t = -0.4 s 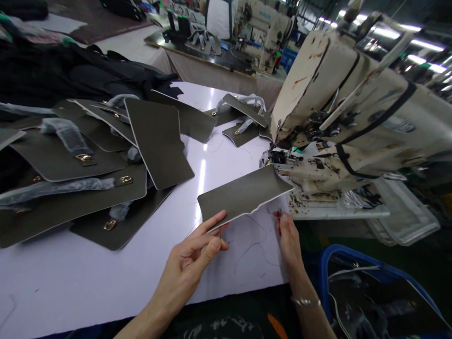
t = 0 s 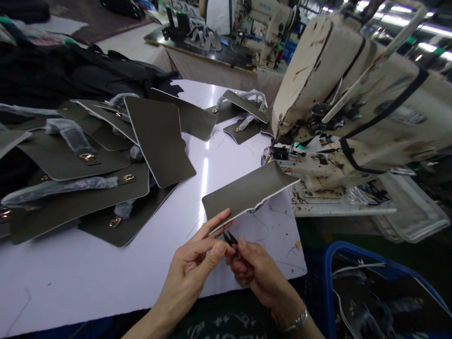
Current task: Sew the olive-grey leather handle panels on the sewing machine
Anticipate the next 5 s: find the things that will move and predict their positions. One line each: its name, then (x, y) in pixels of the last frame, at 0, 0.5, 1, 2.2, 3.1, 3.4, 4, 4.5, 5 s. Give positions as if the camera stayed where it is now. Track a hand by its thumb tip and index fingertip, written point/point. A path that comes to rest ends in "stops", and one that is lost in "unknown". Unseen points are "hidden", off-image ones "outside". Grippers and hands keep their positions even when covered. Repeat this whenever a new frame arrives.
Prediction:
olive-grey leather panel with wrapped handle: (249, 193) (252, 193) (254, 192) (254, 192) (240, 195) (238, 198) (238, 196) (229, 159) (248, 135)
pink thread snips: (234, 245) (233, 242) (235, 241) (242, 241) (255, 234) (268, 234) (257, 235) (268, 223) (275, 206)
left hand: (223, 242)/(234, 257) (227, 247)/(238, 258) (230, 249)/(241, 258) (221, 249)/(233, 261) (230, 262)/(241, 260) (229, 259)/(239, 256) (229, 260)/(240, 257) (197, 172)/(202, 174) (246, 145)/(248, 136)
right hand: (239, 237)/(229, 260) (238, 235)/(234, 259) (238, 236)/(236, 256) (245, 234)/(237, 257) (257, 230)/(252, 248) (261, 233)/(261, 238) (253, 236)/(256, 243) (265, 220)/(266, 236) (271, 204)/(272, 202)

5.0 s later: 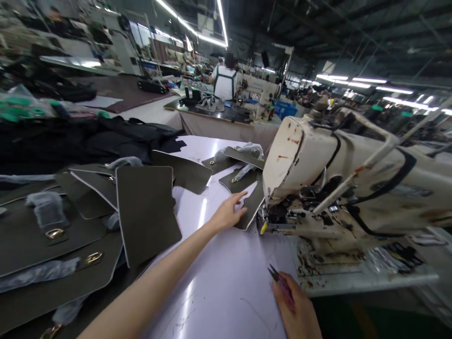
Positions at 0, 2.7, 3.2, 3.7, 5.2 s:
olive-grey leather panel with wrapped handle: (41, 226) (210, 219) (200, 200) (215, 185) (225, 191)
pink thread snips: (281, 284) (278, 243) stops
left hand: (242, 202)/(244, 190) (226, 240)/(214, 229) unknown
right hand: (275, 283)/(276, 276) (257, 261)/(249, 254) (258, 245)/(252, 244) (264, 222)/(255, 232) (260, 217)/(249, 229)

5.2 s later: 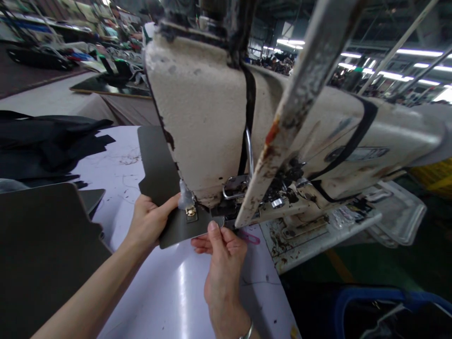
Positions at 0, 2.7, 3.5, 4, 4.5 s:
olive-grey leather panel with wrapped handle: hidden hidden (194, 168) (178, 174) (140, 167)
olive-grey leather panel with wrapped handle: (173, 193) (154, 264) (149, 249) stops
pink thread snips: (247, 236) hidden (250, 253) (186, 261) (192, 219)
left hand: (187, 191)/(184, 187) (195, 249)/(188, 230) (205, 199)/(223, 194) (172, 178)/(185, 175) (151, 178)/(168, 169)
right hand: (214, 220)/(202, 238) (224, 224)/(225, 249) (249, 257)/(253, 263) (188, 229)/(159, 249) (200, 202)/(185, 206)

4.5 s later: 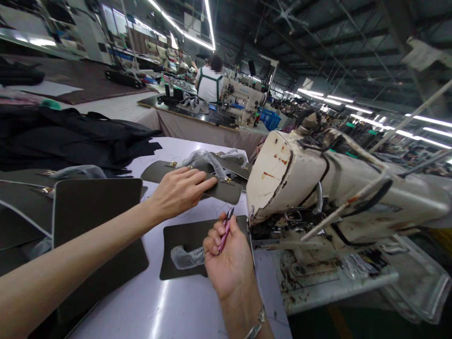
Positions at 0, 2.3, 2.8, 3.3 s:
olive-grey leather panel with wrapped handle: (201, 179) (220, 189) stops
olive-grey leather panel with wrapped handle: (198, 248) (224, 257) (229, 260) (214, 261)
pink thread snips: (225, 231) (262, 288) stops
left hand: (203, 189)/(214, 184) (238, 266)/(241, 279) unknown
right hand: (232, 216)/(224, 217) (250, 255)/(247, 256) (260, 257)/(250, 266) (251, 264)/(243, 274)

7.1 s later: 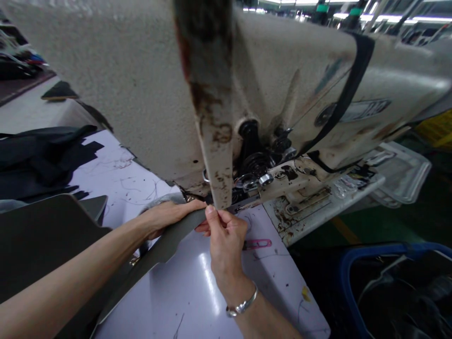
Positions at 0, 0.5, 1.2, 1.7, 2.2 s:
olive-grey leather panel with wrapped handle: (159, 250) (180, 264) (237, 261) (235, 257) (231, 272)
left hand: (207, 201)/(198, 215) (208, 207)/(208, 227) (216, 210)/(221, 213) (216, 208)/(223, 208) unknown
right hand: (209, 207)/(199, 223) (215, 208)/(208, 227) (222, 220)/(222, 224) (220, 231)/(218, 227) (218, 238)/(215, 231)

